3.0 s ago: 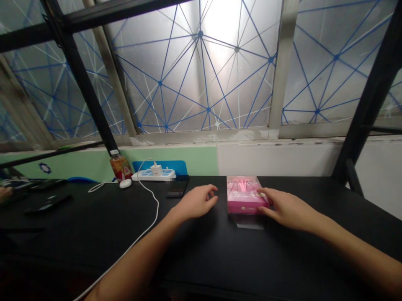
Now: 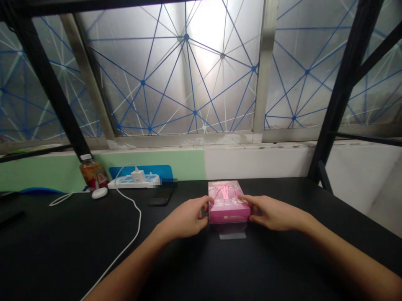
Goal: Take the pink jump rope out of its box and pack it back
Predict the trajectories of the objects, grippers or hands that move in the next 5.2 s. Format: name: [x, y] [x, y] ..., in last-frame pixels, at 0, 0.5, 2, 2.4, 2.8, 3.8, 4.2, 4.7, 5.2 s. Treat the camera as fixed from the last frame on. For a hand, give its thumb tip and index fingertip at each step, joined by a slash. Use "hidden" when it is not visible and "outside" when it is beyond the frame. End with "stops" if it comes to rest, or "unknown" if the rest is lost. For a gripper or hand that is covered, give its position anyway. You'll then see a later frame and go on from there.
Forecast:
clear plastic box: [228, 202] [229, 203] [225, 184] [227, 184] [227, 184] [227, 184] [227, 184] [225, 188] [225, 192]
pink jump rope: [226, 194] [227, 193] [231, 222] [233, 225] [233, 225] [234, 226] [233, 224] [233, 235] [232, 235]
pink and white cardboard insert: [229, 208] [230, 209] [239, 241] [239, 245] [239, 245] [239, 245] [239, 244] [240, 257] [239, 254]
left hand: [207, 219]/[215, 205] [216, 210]/[215, 207] [218, 184]/[212, 181] [222, 218]/[218, 209] [222, 215]/[220, 207] [221, 215]/[222, 207] [222, 212]/[220, 206] [215, 194]/[215, 190] [214, 203]/[217, 194]
right hand: [251, 217]/[238, 198] [244, 209]/[239, 201] [255, 252]/[242, 249] [239, 218]/[243, 214] [242, 217]/[238, 207] [241, 214]/[240, 207] [233, 254]/[219, 224] [233, 274]/[216, 237] [230, 273]/[216, 236]

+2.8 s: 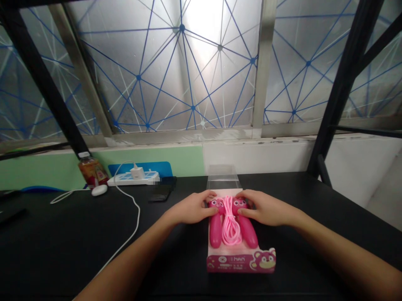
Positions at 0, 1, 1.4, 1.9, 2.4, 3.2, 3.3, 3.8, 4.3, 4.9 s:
clear plastic box: [224, 180] [224, 180] [224, 180] [222, 183] [223, 188] [224, 188] [223, 188] [224, 188] [225, 193] [224, 193]
pink jump rope: [231, 220] [231, 221] [231, 219] [230, 230] [229, 230] [226, 220] [226, 220] [226, 217] [225, 204] [222, 194]
pink and white cardboard insert: [236, 240] [236, 240] [236, 239] [237, 251] [235, 248] [234, 243] [234, 242] [233, 238] [229, 232] [226, 213]
left hand: [219, 211]/[218, 203] [219, 210]/[220, 203] [219, 207]/[218, 201] [213, 189]/[213, 186] [212, 198]/[215, 190] [207, 195]/[214, 191] [206, 196]/[215, 191] [207, 197]/[214, 193] [207, 202]/[217, 198] [206, 202]/[215, 201]
right hand: [239, 212]/[235, 202] [238, 209]/[237, 202] [230, 248]/[216, 220] [229, 267]/[213, 232] [226, 267]/[213, 231] [218, 258]/[209, 227] [217, 257]/[211, 227] [217, 246]/[212, 221] [223, 268]/[216, 242] [236, 246]/[224, 231]

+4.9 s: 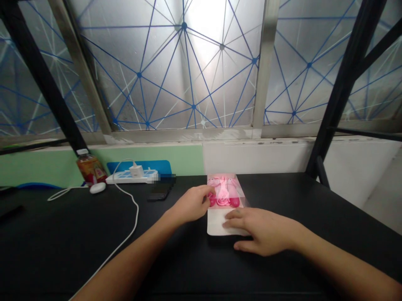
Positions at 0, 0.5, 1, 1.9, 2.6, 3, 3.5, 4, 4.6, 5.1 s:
pink jump rope: [224, 192] [223, 190] [224, 187] [223, 188] [224, 189] [224, 189] [224, 189] [224, 192] [224, 197] [232, 218]
pink and white cardboard insert: [227, 212] [226, 201] [225, 200] [225, 200] [225, 202] [225, 201] [226, 203] [226, 207] [227, 210] [235, 250]
left hand: [207, 200]/[216, 200] [216, 216]/[219, 196] [207, 210]/[216, 200] [210, 204]/[214, 199] [216, 207]/[217, 202] [214, 206]/[219, 202] [208, 208]/[219, 202] [215, 201]/[220, 202] [215, 202]/[219, 199] [217, 188]/[217, 186]
right hand: [238, 244]/[225, 230] [239, 205]/[237, 188] [245, 210]/[237, 198] [239, 223]/[235, 211] [237, 206]/[235, 205] [240, 207]/[235, 202] [243, 209]/[236, 203] [242, 219]/[235, 199] [238, 233]/[236, 230] [262, 300]/outside

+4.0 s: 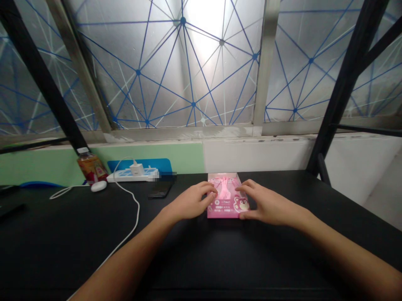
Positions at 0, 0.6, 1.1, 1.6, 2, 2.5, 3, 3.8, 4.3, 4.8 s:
clear plastic box: [225, 191] [226, 189] [226, 180] [225, 179] [221, 181] [221, 181] [221, 181] [224, 178] [223, 181] [229, 188]
pink jump rope: [224, 187] [224, 192] [232, 213] [232, 216] [227, 220] [229, 219] [227, 219] [230, 212] [231, 220] [231, 201]
pink and white cardboard insert: [227, 202] [228, 206] [235, 245] [235, 239] [235, 239] [235, 239] [235, 239] [236, 231] [240, 241] [237, 220]
left hand: [216, 196]/[220, 197] [216, 197]/[219, 194] [217, 184]/[217, 182] [216, 184]/[215, 179] [216, 210]/[213, 204] [214, 210]/[214, 202] [213, 210]/[212, 202] [215, 193]/[215, 186] [212, 192]/[213, 184] [213, 198]/[223, 191]
right hand: [242, 214]/[235, 194] [238, 227]/[237, 224] [264, 293]/[249, 299] [244, 210]/[245, 215] [235, 210]/[237, 203] [237, 209]/[237, 203] [237, 207]/[235, 201] [226, 238]/[215, 215] [231, 259]/[218, 225] [227, 221]/[222, 204]

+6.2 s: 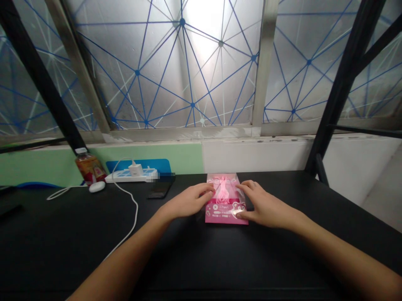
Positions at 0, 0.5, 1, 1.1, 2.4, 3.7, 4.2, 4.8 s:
clear plastic box: [224, 191] [225, 192] [225, 192] [225, 192] [222, 195] [225, 194] [223, 190] [222, 181]
pink jump rope: [223, 190] [224, 185] [224, 185] [224, 185] [221, 188] [223, 187] [221, 192] [225, 214]
pink and white cardboard insert: [226, 206] [226, 199] [226, 198] [226, 198] [223, 201] [225, 200] [225, 207] [228, 240]
left hand: [213, 198]/[217, 192] [210, 203]/[216, 196] [213, 203]/[216, 197] [214, 203]/[215, 198] [213, 204]/[219, 198] [217, 197]/[222, 197] [216, 198]/[220, 195] [214, 184]/[215, 180]
right hand: [239, 212]/[235, 189] [243, 203]/[239, 194] [241, 203]/[238, 199] [240, 205]/[236, 205] [238, 205]/[228, 198] [238, 203]/[235, 199] [238, 231]/[227, 210] [250, 279]/[228, 277]

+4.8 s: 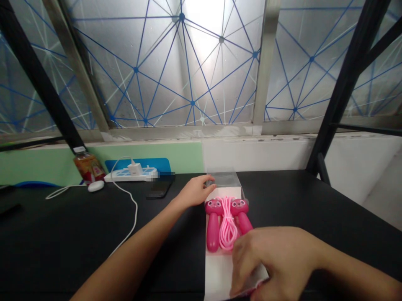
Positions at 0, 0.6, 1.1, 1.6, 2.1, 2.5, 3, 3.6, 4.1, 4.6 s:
clear plastic box: [223, 184] [222, 184] [222, 184] [222, 184] [222, 182] [220, 184] [219, 185] [229, 191] [226, 190] [222, 194]
pink jump rope: [227, 223] [229, 229] [228, 229] [225, 228] [227, 223] [226, 222] [225, 223] [231, 208] [225, 193] hidden
pink and white cardboard insert: [231, 253] [233, 254] [233, 254] [233, 254] [235, 243] [236, 241] [234, 247] [236, 238] [230, 217] hidden
left hand: [214, 187]/[216, 183] [219, 218]/[216, 209] [214, 217]/[213, 210] [214, 216]/[211, 207] [213, 197]/[212, 190] [208, 193]/[211, 188] [204, 196]/[212, 189] [208, 202]/[221, 196] [207, 201]/[218, 200] [208, 205]/[211, 201]
right hand: outside [239, 218]/[238, 209] [240, 218]/[236, 209] [234, 217]/[234, 209] [229, 254]/[212, 236] [233, 253]/[218, 238] [226, 269]/[215, 234] [236, 283]/[227, 252] [234, 258]/[227, 240] unknown

